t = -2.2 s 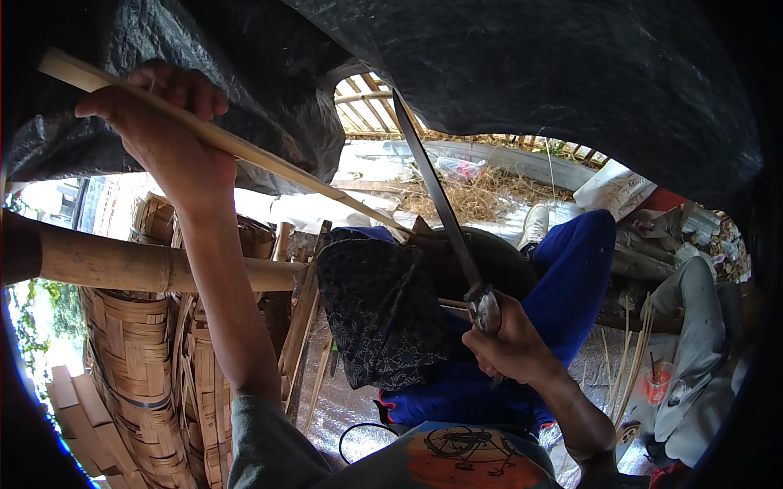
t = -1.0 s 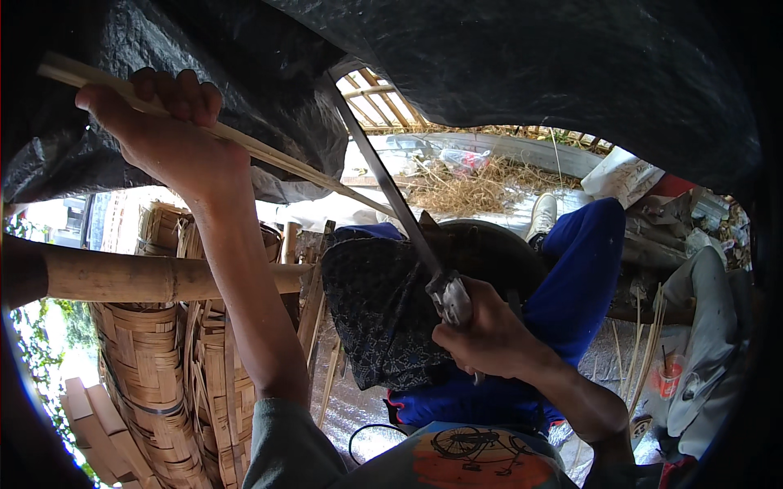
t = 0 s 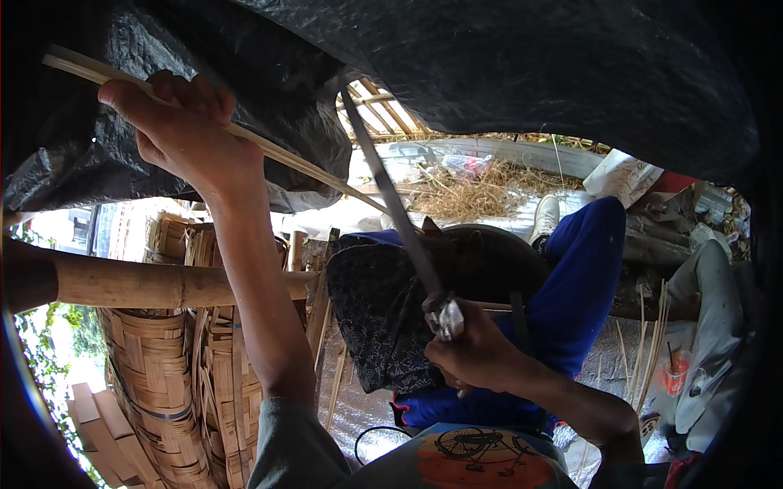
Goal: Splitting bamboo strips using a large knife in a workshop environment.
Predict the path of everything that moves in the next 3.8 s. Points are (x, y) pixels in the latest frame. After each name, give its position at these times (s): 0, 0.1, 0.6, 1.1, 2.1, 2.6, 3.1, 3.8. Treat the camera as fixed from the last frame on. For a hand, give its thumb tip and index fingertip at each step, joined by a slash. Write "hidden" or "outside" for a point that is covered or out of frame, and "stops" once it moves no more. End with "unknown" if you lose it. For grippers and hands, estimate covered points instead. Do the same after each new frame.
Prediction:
long bamboo strip: (269, 149) (279, 154) (274, 164) (275, 161) (268, 152) (267, 147) (266, 157) (273, 185)
large knife with metal handle: (414, 244) (404, 248) (405, 246) (402, 226) (397, 226) (402, 228) (416, 215) (458, 227)
left hand: (102, 106)/(170, 110) (105, 103)/(172, 113) (103, 102)/(166, 116) (103, 99)/(165, 121) (113, 87)/(162, 116) (122, 82)/(163, 108) (113, 91)/(150, 94) (170, 130)/(191, 150)
right hand: (430, 346)/(424, 325) (430, 345)/(424, 324) (435, 342)/(432, 325) (433, 333)/(427, 309) (424, 320)/(420, 302) (434, 315)/(433, 301) (439, 301)/(439, 290) (477, 291)/(477, 282)

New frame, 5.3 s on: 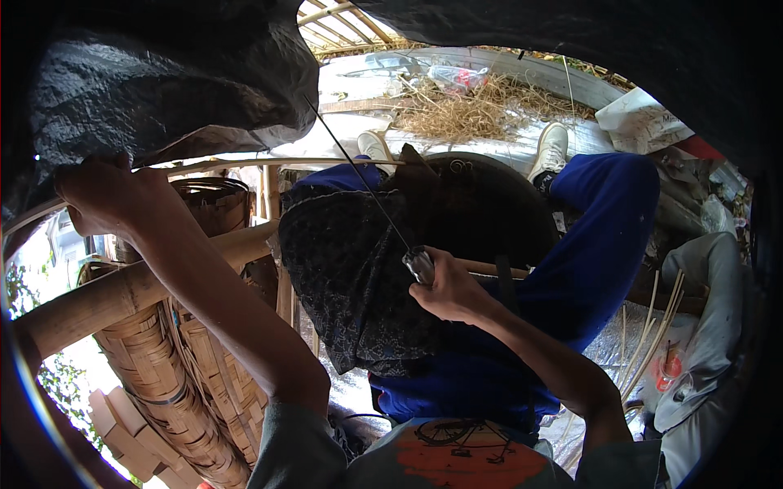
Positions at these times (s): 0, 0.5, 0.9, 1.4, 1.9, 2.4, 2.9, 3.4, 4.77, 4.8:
long bamboo strip: (184, 170) (185, 173) (183, 189) (166, 194) (160, 177) (162, 180) (169, 179) (175, 187) (199, 175) (197, 167)
large knife with metal handle: (385, 214) (374, 174) (377, 156) (377, 177) (408, 158) (399, 181) (398, 181) (398, 169) (425, 185) (421, 178)
left hand: (74, 166)/(87, 166) (73, 163)/(85, 170) (74, 187)/(90, 197) (72, 187)/(91, 192) (80, 165)/(101, 182) (83, 164)/(102, 183) (79, 166)/(94, 178) (84, 183)/(96, 180) (83, 176)/(89, 162) (84, 176)/(89, 162)
right hand: (420, 279)/(422, 266) (411, 260)/(414, 252) (415, 227)/(420, 221) (420, 244)/(422, 235) (442, 227)/(446, 220) (439, 235)/(444, 231) (439, 233)/(442, 226) (448, 223)/(452, 217) (457, 232)/(457, 226) (454, 229)/(456, 222)

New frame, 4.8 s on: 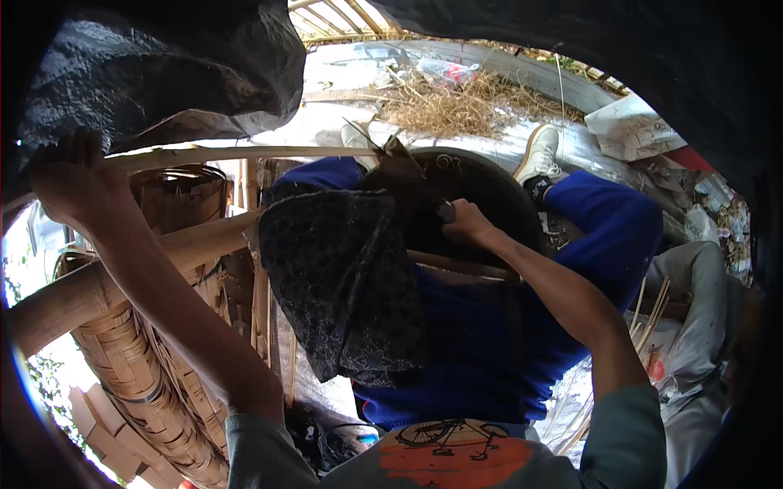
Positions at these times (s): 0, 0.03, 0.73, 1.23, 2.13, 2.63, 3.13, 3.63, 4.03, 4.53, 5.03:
long bamboo strip: (165, 158) (164, 149) (165, 151) (163, 147) (166, 139) (168, 147) (165, 146) (165, 142) (164, 148) (169, 139) (170, 138)
large knife with metal handle: (404, 174) (401, 167) (367, 113) (427, 146) (385, 158) (390, 128) (377, 158) (362, 171) (373, 184) (374, 169) (377, 168)
left hand: (47, 162)/(54, 146) (48, 161)/(54, 146) (42, 156)/(51, 134) (40, 141)/(51, 159) unknown
right hand: (436, 224)/(436, 217) (433, 220)/(435, 213) (412, 178)/(414, 172) (452, 204)/(456, 198) (420, 232)/(427, 227) (426, 203)/(432, 196) (407, 235)/(413, 230) (418, 238)/(419, 227) (415, 252)/(419, 244) (411, 246)/(422, 237) (404, 244)/(410, 234)

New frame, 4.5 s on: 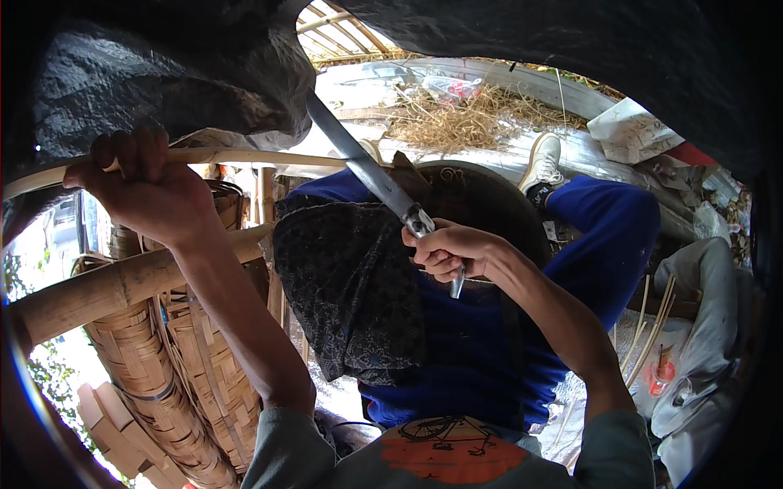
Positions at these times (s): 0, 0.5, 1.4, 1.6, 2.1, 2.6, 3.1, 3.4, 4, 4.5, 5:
long bamboo strip: (202, 155) (202, 155) (197, 174) (204, 166) (133, 201) (168, 183) (79, 141) (53, 118) hidden hidden hidden
large knife with metal handle: (382, 186) (386, 186) (414, 176) (421, 196) (441, 132) (446, 126) (394, 143) (386, 124) outside outside outside
left hand: (67, 187)/(110, 159) (68, 186)/(106, 165) (76, 194)/(111, 173) (117, 179)/(151, 160) (42, 205)/(68, 223) (69, 151)/(99, 199) unknown
right hand: (417, 255)/(427, 248) (412, 255)/(418, 246) (446, 234)/(448, 225) (453, 236)/(456, 227) (463, 192)/(473, 192) (466, 197)/(480, 197) (443, 249)/(455, 244) (442, 277)/(441, 256) (202, 105)/(244, 117) (205, 37)/(248, 56) (242, 69)/(287, 99)

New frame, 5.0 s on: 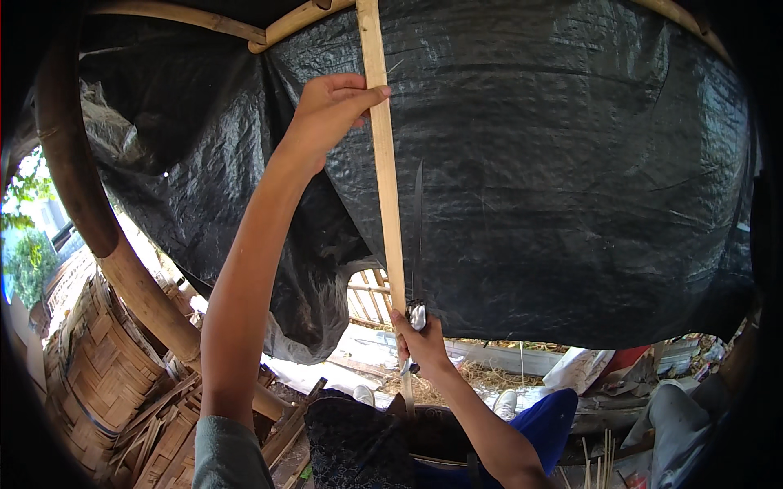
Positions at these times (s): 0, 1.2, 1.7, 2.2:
long bamboo strip: (387, 177) (383, 180) (366, 246) (380, 273)
large knife with metal handle: (417, 275) (417, 277) (398, 287) (403, 299)
left hand: (391, 95)/(383, 97) (308, 30)/(314, 42) unknown
right hand: (393, 312)/(400, 331) (390, 316)/(397, 332) (375, 318)/(383, 336) (384, 314)/(392, 327)

